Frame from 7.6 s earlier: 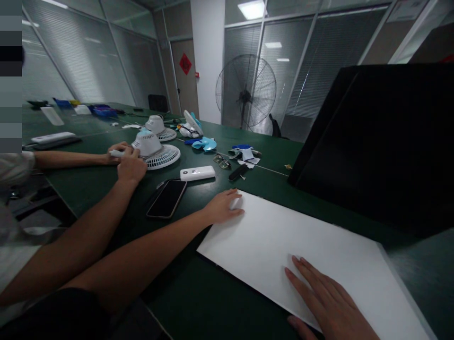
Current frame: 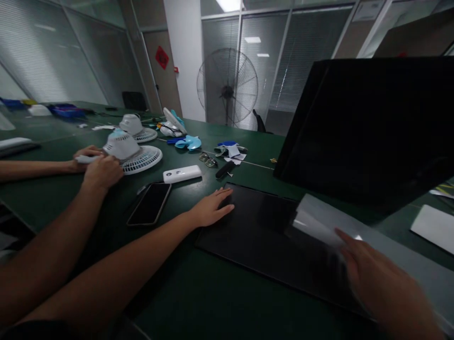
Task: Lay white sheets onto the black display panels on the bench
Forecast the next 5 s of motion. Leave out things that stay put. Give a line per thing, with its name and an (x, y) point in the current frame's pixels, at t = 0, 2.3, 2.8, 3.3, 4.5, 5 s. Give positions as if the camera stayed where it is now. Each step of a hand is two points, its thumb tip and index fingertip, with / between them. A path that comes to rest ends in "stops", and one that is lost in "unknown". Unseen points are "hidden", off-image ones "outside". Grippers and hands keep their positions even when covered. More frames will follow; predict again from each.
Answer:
thin frosted white sheet: (436, 227) (436, 227) outside (453, 295) (291, 244) (291, 244)
left hand: (234, 207)/(235, 192) (234, 221)/(239, 201) (235, 221)/(239, 201) (236, 221)/(239, 201) (229, 210)/(238, 203) (229, 210)/(236, 204)

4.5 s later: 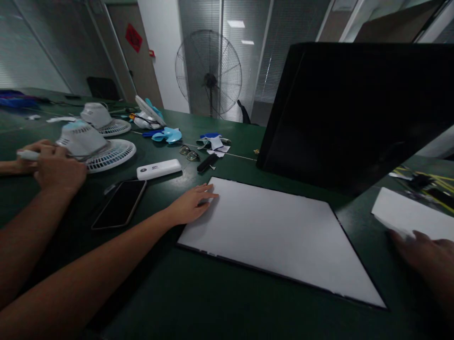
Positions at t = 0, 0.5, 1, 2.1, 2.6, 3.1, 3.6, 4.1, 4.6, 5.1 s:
thin frosted white sheet: hidden hidden (341, 253) (270, 233) (270, 233) (270, 233) hidden hidden hidden hidden
opaque bright white sheet: hidden (422, 223) (422, 223) (422, 223) (326, 233) (294, 237) (277, 239) (274, 229) (270, 233) (270, 231)

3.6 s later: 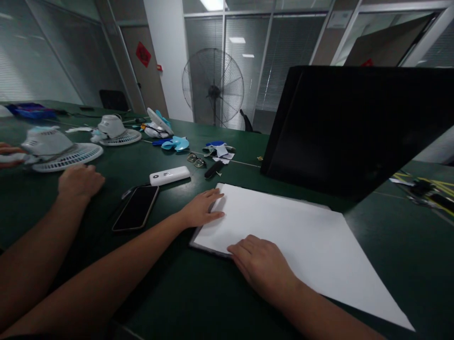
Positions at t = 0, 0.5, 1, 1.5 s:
opaque bright white sheet: (284, 241) (280, 232) stops
right hand: (239, 258)/(230, 253) (262, 258)/(244, 250) (236, 270)/(225, 250) (268, 273)/(267, 248)

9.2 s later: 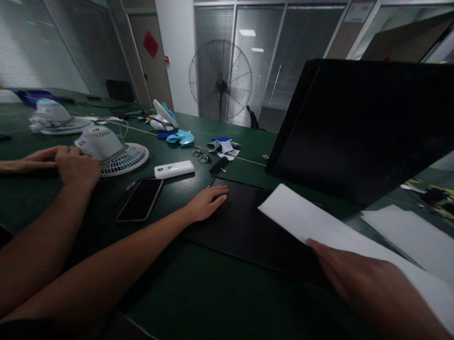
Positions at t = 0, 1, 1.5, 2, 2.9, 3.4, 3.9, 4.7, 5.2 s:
thin frosted white sheet: (419, 236) outside outside (273, 234) (263, 230) hidden hidden hidden hidden
thin frosted white sheet: hidden hidden hidden outside outside (281, 227) (270, 223) stops
left hand: (226, 196)/(230, 192) (228, 205)/(228, 194) (228, 205)/(229, 194) unknown

